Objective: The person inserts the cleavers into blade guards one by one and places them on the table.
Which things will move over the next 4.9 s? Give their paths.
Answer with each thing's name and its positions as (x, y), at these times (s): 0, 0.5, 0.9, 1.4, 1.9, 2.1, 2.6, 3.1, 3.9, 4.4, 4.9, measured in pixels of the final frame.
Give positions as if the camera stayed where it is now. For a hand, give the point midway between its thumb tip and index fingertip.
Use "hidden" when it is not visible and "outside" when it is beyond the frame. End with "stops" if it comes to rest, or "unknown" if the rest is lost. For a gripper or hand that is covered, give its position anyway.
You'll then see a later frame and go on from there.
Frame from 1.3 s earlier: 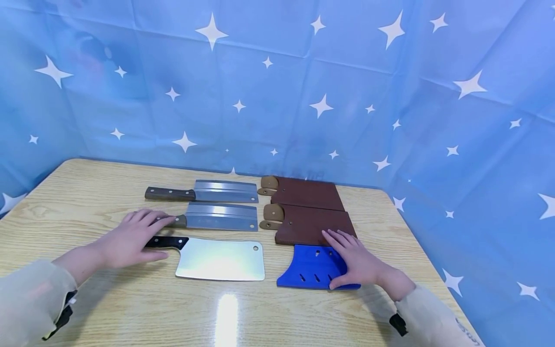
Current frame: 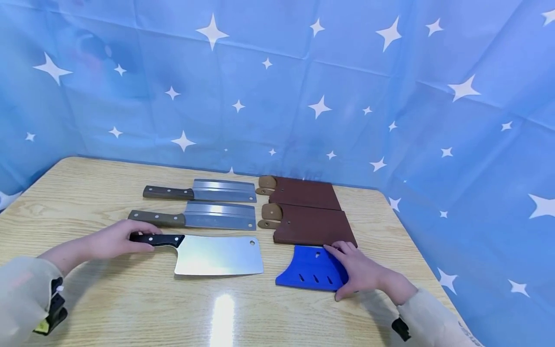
black-handled cleaver: (199, 252) (207, 231) (223, 217) (222, 218) (225, 220) (226, 220) (229, 234) (224, 238) (229, 244) (230, 243) (235, 238)
blue plastic blade guard: (319, 269) (319, 258) (310, 243) (308, 243) (309, 242) (310, 242) (312, 244) (314, 248) (310, 253) (309, 251) (307, 245)
left hand: (167, 241) (171, 226) (186, 214) (186, 215) (188, 222) (188, 223) (192, 231) (188, 234) (195, 235) (198, 230) (203, 229)
right hand: (335, 272) (333, 260) (327, 246) (324, 246) (326, 245) (326, 245) (328, 246) (328, 248) (325, 252) (322, 247) (318, 245)

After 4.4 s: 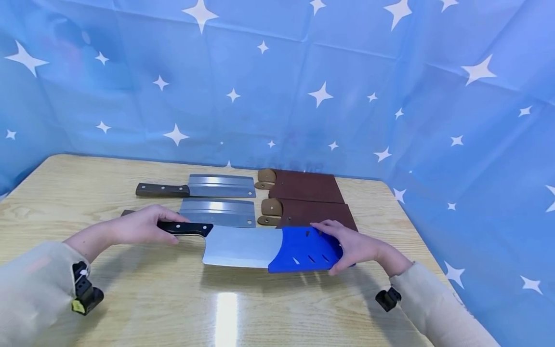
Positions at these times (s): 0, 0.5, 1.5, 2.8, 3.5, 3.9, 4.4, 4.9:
black-handled cleaver: (228, 243) (232, 238) (251, 252) (247, 263) stops
blue plastic blade guard: (311, 249) (309, 243) (283, 256) (279, 267) stops
brown leather blade sheath: (312, 216) (312, 216) (312, 216) (312, 216) (312, 216) (312, 216) (318, 225) (319, 228)
left hand: (193, 231) (199, 229) (212, 244) (205, 255) (184, 222) (176, 219) (167, 222) (163, 226)
right hand: (325, 246) (321, 243) (301, 256) (295, 270) (314, 225) (324, 212) (332, 220) (338, 229)

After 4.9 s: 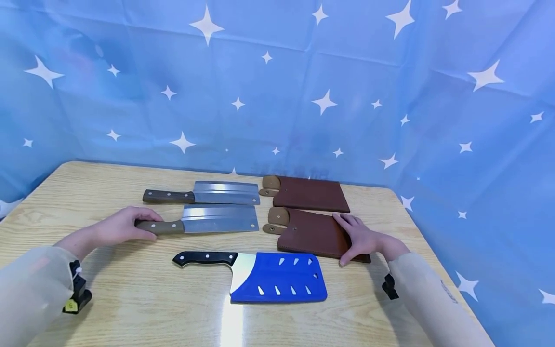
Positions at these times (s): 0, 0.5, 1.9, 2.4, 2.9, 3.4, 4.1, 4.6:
cleaver with light brown wooden handle: (195, 221) (196, 216) (216, 217) (224, 217) (232, 219) (242, 219) (251, 219) (250, 222)
brown leather blade sheath: (319, 234) (319, 233) (308, 223) (303, 221) (296, 220) (292, 220) (291, 219) (279, 224)
left hand: (168, 231) (167, 228) (187, 224) (196, 225) (206, 225) (216, 225) (227, 224) (236, 225)
right hand: (343, 237) (343, 234) (331, 224) (326, 223) (319, 222) (315, 221) (313, 220) (301, 224)

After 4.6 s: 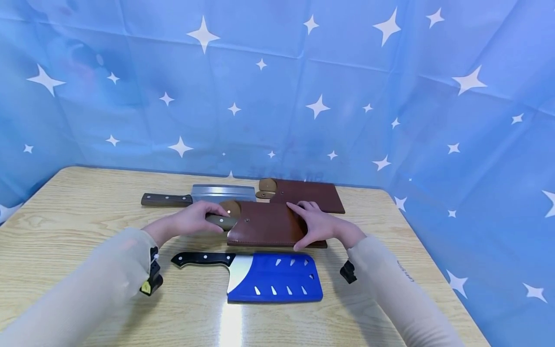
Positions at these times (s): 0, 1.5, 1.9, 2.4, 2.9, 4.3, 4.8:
brown leather blade sheath: (275, 225) (272, 236) stops
brown leather blade sheath: (304, 194) (304, 194) (304, 194) (303, 195) (302, 197) (301, 202) (297, 202)
left hand: (233, 226) (209, 201) (194, 193) (180, 201) (182, 203) (180, 195) (182, 198)
right hand: (296, 224) (308, 200) (315, 191) (323, 200) (324, 202) (325, 205) (320, 204)

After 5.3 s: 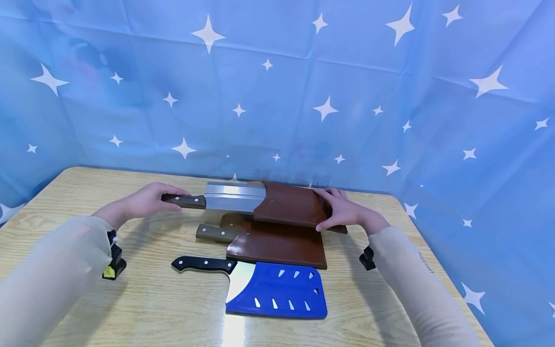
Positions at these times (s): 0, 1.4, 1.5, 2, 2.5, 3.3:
cleaver with dark wooden handle: (216, 198) (235, 199) (237, 199) (246, 198) stops
brown leather blade sheath: (297, 206) (282, 202) (281, 202) (278, 201) (271, 198) (270, 199)
left hand: (192, 202) (212, 202) (214, 201) (223, 200) (230, 197) (236, 194)
right hand: (321, 208) (307, 202) (306, 201) (302, 200) (294, 198) (293, 199)

